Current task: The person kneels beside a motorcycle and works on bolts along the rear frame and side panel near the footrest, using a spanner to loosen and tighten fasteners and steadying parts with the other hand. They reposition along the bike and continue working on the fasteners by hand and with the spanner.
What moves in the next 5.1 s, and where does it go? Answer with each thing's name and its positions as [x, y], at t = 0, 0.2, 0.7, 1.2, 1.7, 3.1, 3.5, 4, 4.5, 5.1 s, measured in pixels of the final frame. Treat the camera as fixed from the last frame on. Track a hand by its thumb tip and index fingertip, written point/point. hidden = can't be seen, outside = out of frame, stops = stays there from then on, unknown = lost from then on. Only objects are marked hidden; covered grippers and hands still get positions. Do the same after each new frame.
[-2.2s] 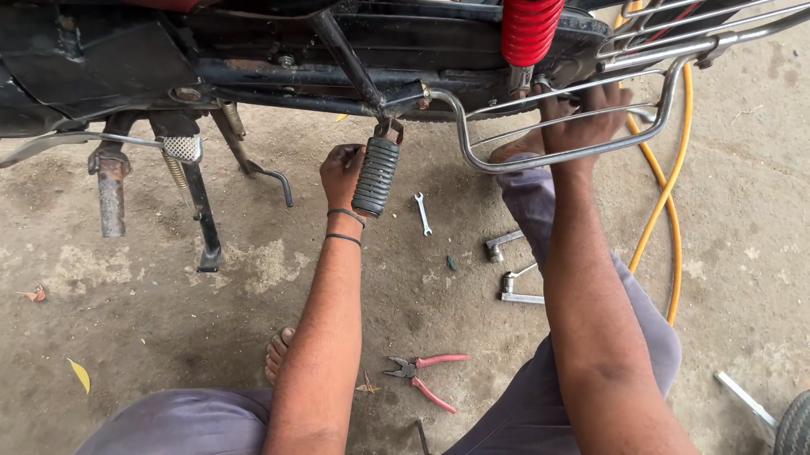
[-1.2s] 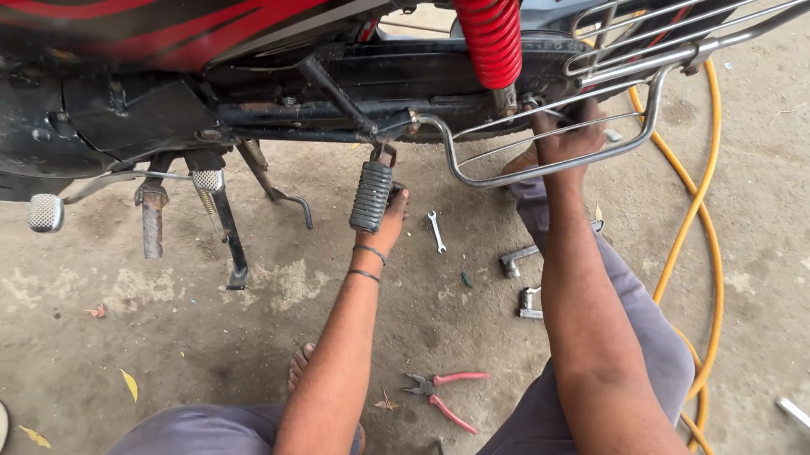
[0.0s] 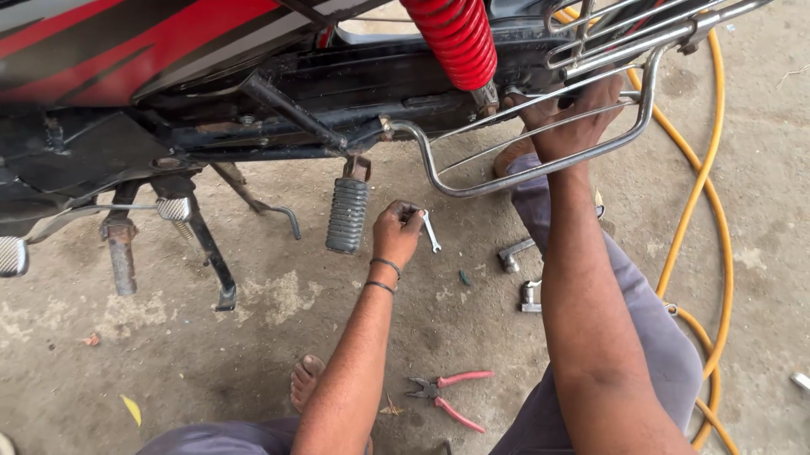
long steel ring spanner: [572, 99] [566, 99] [454, 203] [399, 293] [411, 293] [378, 134] [325, 116] [297, 95] [279, 116] [320, 118]
left hand: [428, 203]/[422, 206] [458, 222]/[449, 215] [262, 134]/[250, 128] [285, 87]/[276, 107] [271, 91]/[274, 112] [336, 151]/[346, 139] [281, 121]/[257, 96] [273, 114]/[256, 103] stops
right hand: [511, 95]/[599, 49] [508, 91]/[569, 49] [413, 200]/[440, 203] [379, 310]/[401, 290] [390, 309]/[413, 291] [365, 162]/[371, 134] [324, 98]/[323, 104] [303, 80]/[311, 95] [267, 112]/[277, 115] [331, 94]/[330, 102]

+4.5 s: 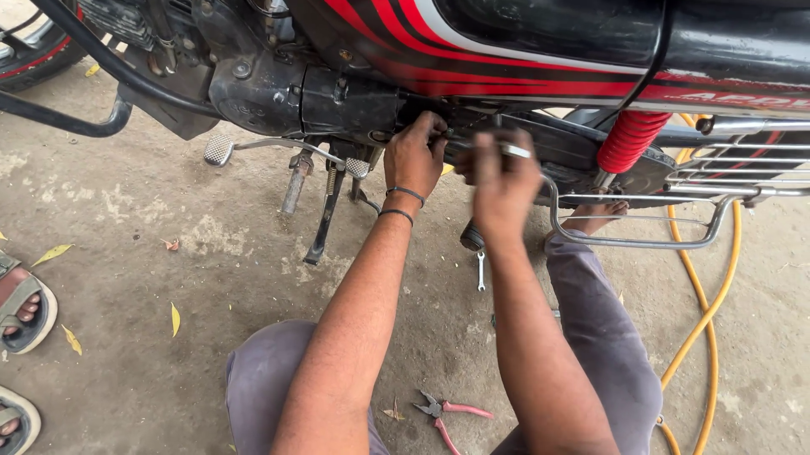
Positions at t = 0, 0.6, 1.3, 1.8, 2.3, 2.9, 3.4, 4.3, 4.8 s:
long steel ring spanner: [487, 144] [504, 156] [505, 153] [392, 121] [499, 153] [499, 159] [500, 161] [432, 132] [475, 135]
right hand: [485, 139]/[483, 143] [524, 145]/[513, 149] [523, 143]/[510, 147] [391, 130]/[408, 120] [512, 139]/[500, 145] [516, 147]/[504, 153] [524, 149]/[507, 151] [444, 133]/[452, 131] [468, 134]/[471, 135]

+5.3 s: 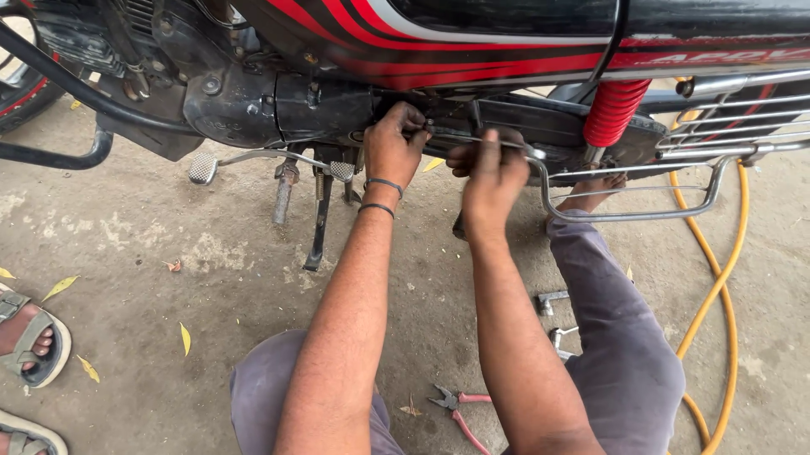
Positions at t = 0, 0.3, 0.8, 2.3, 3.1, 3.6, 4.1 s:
long steel ring spanner: [481, 140] [431, 113] [410, 110] [460, 112] [485, 144] [448, 107] [446, 113]
right hand: [488, 130]/[479, 134] [436, 122]/[444, 120] [413, 123]/[420, 123] [448, 117]/[450, 122] [492, 128]/[479, 133] [444, 115]/[445, 115] [437, 115]/[447, 117]

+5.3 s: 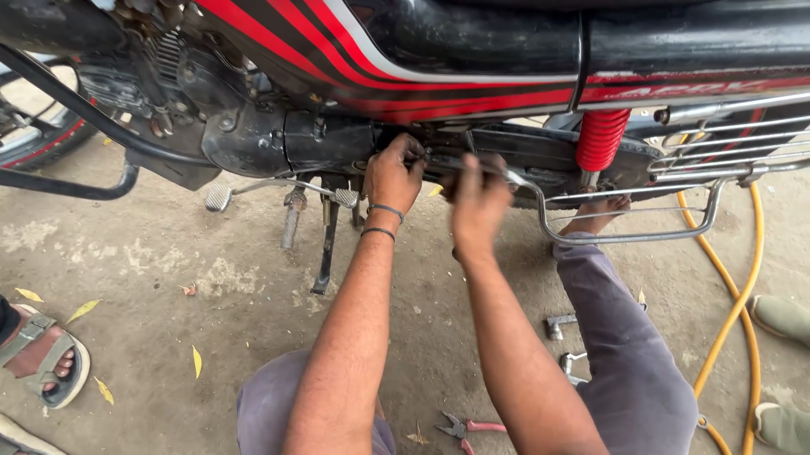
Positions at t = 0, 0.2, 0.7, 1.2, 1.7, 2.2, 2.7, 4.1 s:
long steel ring spanner: [473, 167] [394, 159] [462, 159] [476, 178] [483, 171] [427, 162] [418, 150] [483, 171]
right hand: [464, 158]/[461, 163] [411, 157]/[419, 157] [449, 153]/[451, 161] [488, 168]/[477, 173] [490, 157]/[479, 161] [440, 157]/[439, 161] [428, 147]/[436, 150] [501, 160]/[488, 168]

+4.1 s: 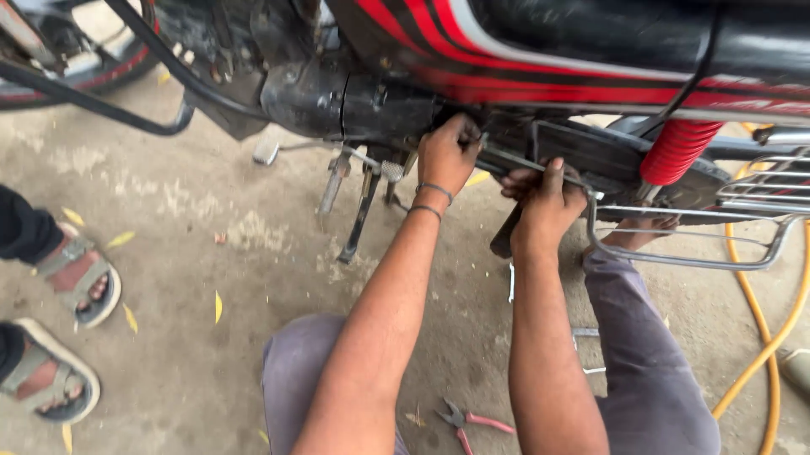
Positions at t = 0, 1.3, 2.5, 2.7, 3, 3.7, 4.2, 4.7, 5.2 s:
long steel ring spanner: [538, 168] [529, 157] [576, 180] [614, 169] [607, 131] [548, 163] [543, 164] [546, 145] [533, 169]
left hand: [479, 143]/[474, 134] [480, 139]/[474, 133] [484, 151]/[477, 135] [484, 144]/[478, 134] [486, 149]/[478, 136] [483, 140]/[474, 134] [480, 146]/[476, 141] [474, 149]/[468, 140] [466, 147]/[459, 141]
right hand: [560, 159]/[544, 166] [556, 154]/[546, 153] [616, 180]/[587, 179] [650, 169]/[623, 169] [586, 127]/[561, 137] [589, 159]/[607, 158] [563, 171]/[569, 163] [571, 150]/[586, 145] [557, 175]/[567, 169]

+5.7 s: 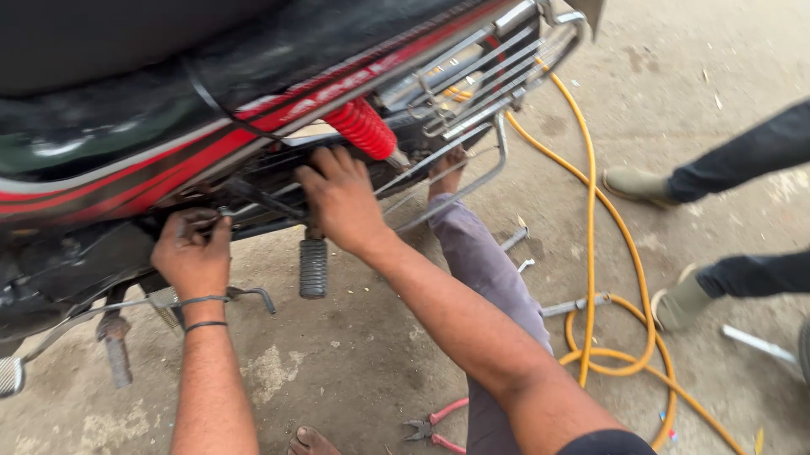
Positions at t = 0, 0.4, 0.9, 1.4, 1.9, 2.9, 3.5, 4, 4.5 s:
long steel ring spanner: [283, 191] [284, 199] [269, 184] [291, 196] [272, 184] [289, 182] [275, 172] [288, 190] [288, 194]
left hand: [226, 219]/[213, 216] [222, 218]/[211, 220] [230, 212]/[216, 212] [232, 214]/[220, 214] [228, 210]/[216, 212] [229, 199]/[218, 196] [229, 200]/[218, 200] [233, 206]/[220, 205] [231, 205]/[219, 206]
right hand: [312, 194]/[301, 175] [314, 199]/[304, 180] [300, 181]/[288, 171] [320, 190]/[313, 183] [303, 180]/[292, 172] [314, 179]/[312, 169] [295, 170]/[289, 161] [308, 185]/[303, 177] [309, 190]/[303, 181]

